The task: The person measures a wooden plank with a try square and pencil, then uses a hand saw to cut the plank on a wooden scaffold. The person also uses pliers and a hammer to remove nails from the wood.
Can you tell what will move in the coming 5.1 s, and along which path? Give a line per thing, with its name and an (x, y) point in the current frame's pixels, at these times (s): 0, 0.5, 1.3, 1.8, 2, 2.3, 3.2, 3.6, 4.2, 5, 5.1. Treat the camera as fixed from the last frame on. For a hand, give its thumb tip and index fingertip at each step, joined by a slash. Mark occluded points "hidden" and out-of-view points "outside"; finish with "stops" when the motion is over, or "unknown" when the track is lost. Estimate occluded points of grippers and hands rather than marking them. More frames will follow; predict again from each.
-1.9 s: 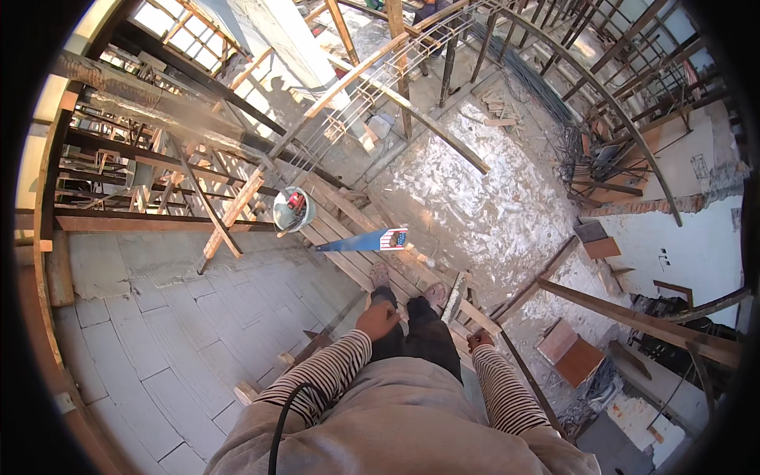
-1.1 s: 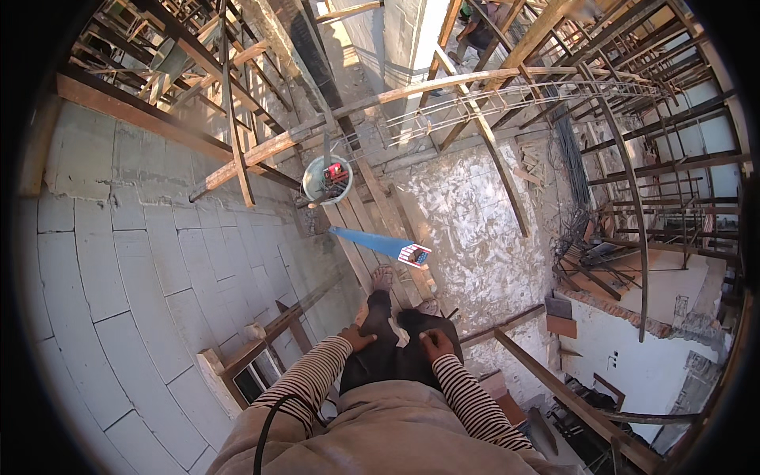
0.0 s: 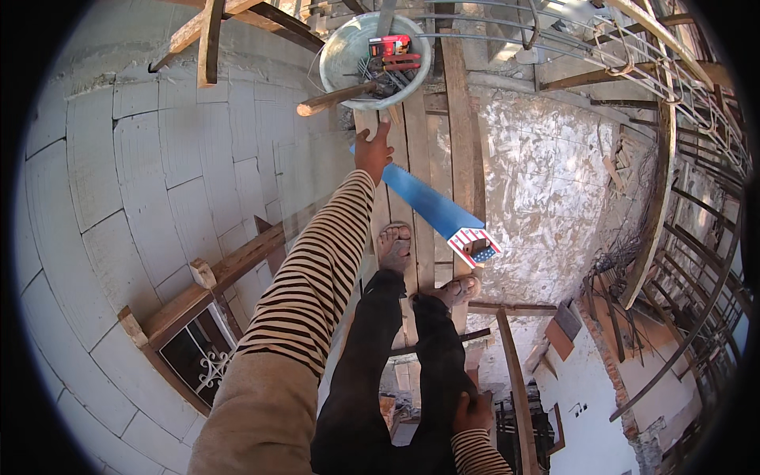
pale green plastic bucket: (375, 62) (387, 89) (393, 106) stops
blue hand saw with flag-pattern handle: (436, 208) (436, 208) (436, 208) (436, 208) (436, 208) (436, 208) (436, 208) (433, 228) (424, 206) stops
red-handled pliers: (395, 62) (395, 62) (395, 62) (395, 62) (395, 62) (395, 62) (395, 62) (395, 62) (395, 62) (360, 69) (356, 70)
left hand: (387, 120)/(370, 133) (385, 127)/(384, 128) (337, 114)/(337, 106) (376, 98)/(369, 94) (370, 93)/(362, 93) (361, 92)/(355, 98) (367, 242)/(352, 231) (416, 241)/(403, 242) (434, 209)/(443, 187) (414, 109)/(415, 88) (410, 105)/(408, 87)
right hand: (463, 394)/(469, 396) (462, 393)/(465, 402) (455, 395)/(461, 404) (452, 397)/(454, 409) (451, 398)/(453, 409) (448, 397)/(451, 407) (452, 283)/(465, 267) (441, 275)/(448, 262) (446, 253)/(451, 233) (413, 362)/(417, 360) (414, 358)/(418, 357)

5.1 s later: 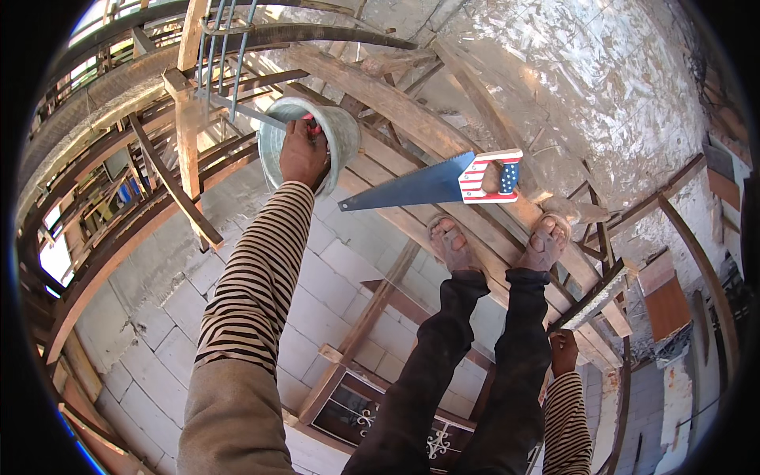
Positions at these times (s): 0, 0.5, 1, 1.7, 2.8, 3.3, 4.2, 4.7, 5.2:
red-handled pliers: (279, 160) (261, 175) (207, 182) (184, 244) (388, 346) (427, 341) (605, 277) (611, 275) (614, 276)
short cement-crusted wooden block: (590, 302) (590, 302) (595, 296) (607, 313) (566, 265) (570, 266) (566, 265) stops
left hand: (321, 133)/(306, 124) (240, 179)/(244, 181) (179, 201)/(181, 200) (144, 310)/(140, 278) (361, 383)/(356, 370) (385, 378)/(386, 364) (530, 348)/(530, 342) (538, 341)/(541, 339) (538, 335)/(542, 333)
right hand: (553, 335)/(559, 331) (552, 307)/(553, 307) (558, 312)/(584, 322) (583, 321)/(616, 316) (549, 264)/(589, 256) (533, 304)/(549, 294) (597, 288)/(609, 271) (606, 287)/(618, 268) (606, 286)/(614, 276)

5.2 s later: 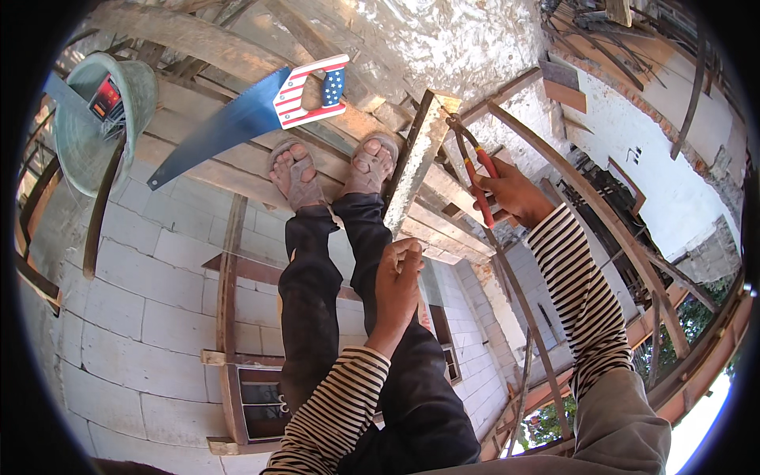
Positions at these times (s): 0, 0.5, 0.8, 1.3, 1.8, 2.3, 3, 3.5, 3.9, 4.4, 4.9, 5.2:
red-handled pliers: (476, 167) (461, 201) (490, 187) (605, 369) (647, 428) outside outside outside (547, 465) (537, 392) (588, 463) (597, 441)
short cement-crusted wooden block: (418, 164) (409, 169) (424, 156) (574, 184) (541, 254) (223, 364) (160, 368) (191, 377) (324, 271) (316, 198) (390, 210) (424, 212)
long steel nail: hidden hidden hidden hidden hidden hidden hidden hidden outside (473, 440) hidden hidden
left hand: (416, 247)/(417, 244) (419, 241)/(421, 237) (412, 240)/(393, 227) (545, 225)/(515, 187) (561, 299)/(528, 227) outside/(226, 349) outside/(180, 339) outside/(201, 334) (198, 424)/(226, 238) (276, 192)/(346, 180) (218, 238)/(314, 139) (241, 251)/(308, 158)
right hand: (473, 178)/(475, 168) (458, 222)/(456, 231) (486, 219)/(482, 221) (580, 427)/(582, 396) outside/(602, 442) outside outside outside outside (520, 421)/(528, 387) (577, 461)/(622, 456) (602, 436)/(653, 428)

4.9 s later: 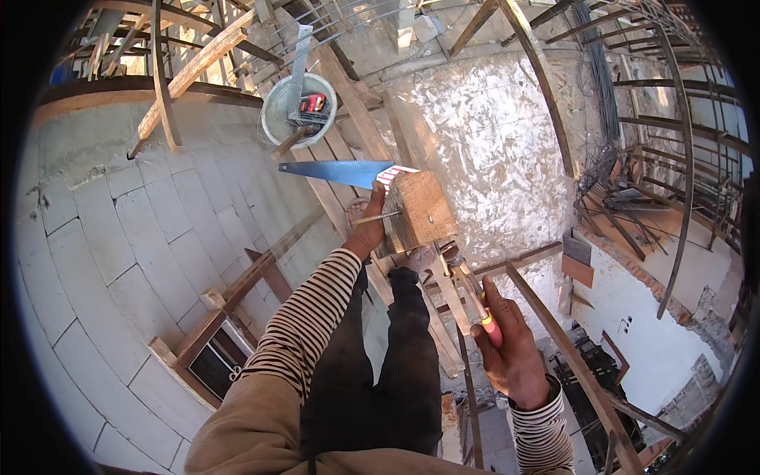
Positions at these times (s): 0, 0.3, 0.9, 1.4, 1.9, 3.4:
red-handled pliers: (477, 303) (483, 298) (443, 289) (422, 267) (410, 257) (406, 273)
short cement-crusted wooden block: (417, 211) (427, 218) (415, 219) (393, 202) (377, 204) (395, 200)
left hand: (372, 181)/(403, 184) (377, 188)/(397, 190) (376, 195)/(391, 197) (366, 187)/(388, 189) (358, 183)/(376, 189) (361, 182)/(382, 178)
right hand: (476, 331)/(490, 276) (495, 331)/(510, 275) (450, 315)/(458, 288) (428, 289)/(433, 266) (418, 275)/(422, 252) (406, 297)/(391, 287)

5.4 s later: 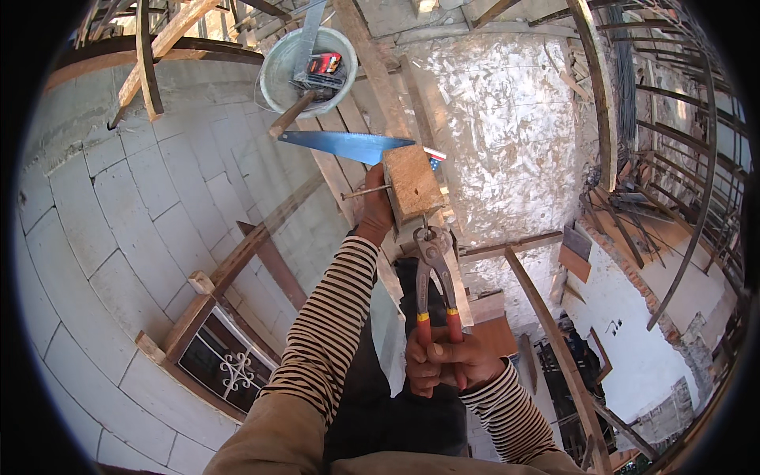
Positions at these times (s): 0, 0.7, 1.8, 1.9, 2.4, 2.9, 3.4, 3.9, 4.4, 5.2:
red-handled pliers: (436, 303) (442, 275) (390, 144) (374, 121) (378, 106) (444, 292) (447, 294) (442, 302) (502, 340) (431, 276)
short cement-crusted wooden block: (411, 188) (395, 168) (350, 265) (342, 255) (353, 224) (389, 161) (412, 159) (376, 168) (406, 151) (348, 232)
long steel nail: (425, 223) (418, 198) (349, 106) (335, 94) hidden hidden hidden hidden hidden hidden
left hand: (384, 166)/(402, 162) (369, 151)/(395, 152) (328, 218)/(360, 234) (322, 214)/(354, 228) (324, 198)/(349, 197) (353, 206)/(379, 167) (388, 208)/(393, 173) (358, 151)/(365, 147) (429, 148)/(412, 130) (386, 210)/(384, 202)
right hand: (417, 339)/(416, 342) (436, 315)/(439, 312) (403, 178)/(409, 154) (382, 150)/(394, 136) (378, 138)/(393, 140) (435, 337)/(434, 324) (442, 344)/(444, 340) (426, 345)/(436, 337) (486, 378)/(476, 367) (425, 288)/(411, 298)

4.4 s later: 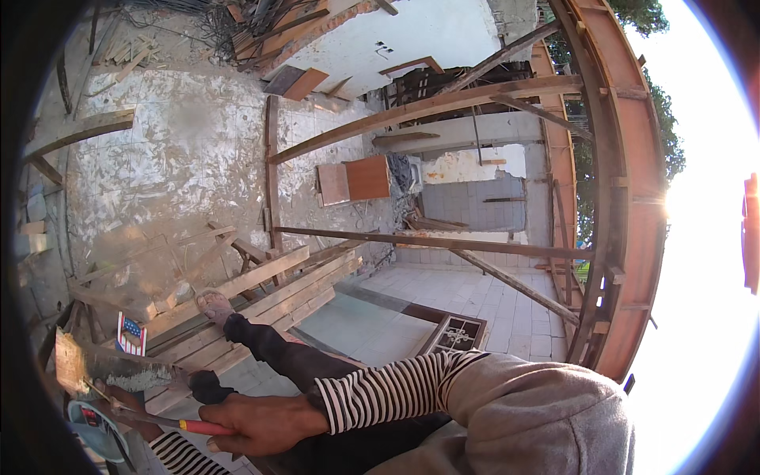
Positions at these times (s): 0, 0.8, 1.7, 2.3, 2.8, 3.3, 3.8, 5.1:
blue hand saw with flag-pattern handle: (129, 348) (129, 348) (129, 348) (129, 348) (135, 367) (129, 350) (237, 220) hidden
red-handled pliers: (178, 424) (196, 376) (159, 372) (159, 383) (150, 373) (145, 389) (110, 375) (131, 409)
short cement-crusted wooden block: (116, 373) (201, 398) (164, 399) (165, 421) (165, 421) (135, 346) (155, 368) (150, 385)
left hand: (103, 377)/(99, 380) (171, 374)/(168, 370) (166, 350)/(148, 363) (144, 365)/(139, 373) (131, 352)/(134, 354) (137, 358)/(141, 358) (112, 358)/(119, 366) (119, 395)/(123, 389)
right hand: (215, 446)/(221, 431) (203, 389)/(218, 396) (159, 370)/(172, 377) (142, 387)/(162, 393) (128, 326)/(114, 324) (123, 305)/(125, 291) (282, 245)/(290, 244) (134, 355)/(117, 353)

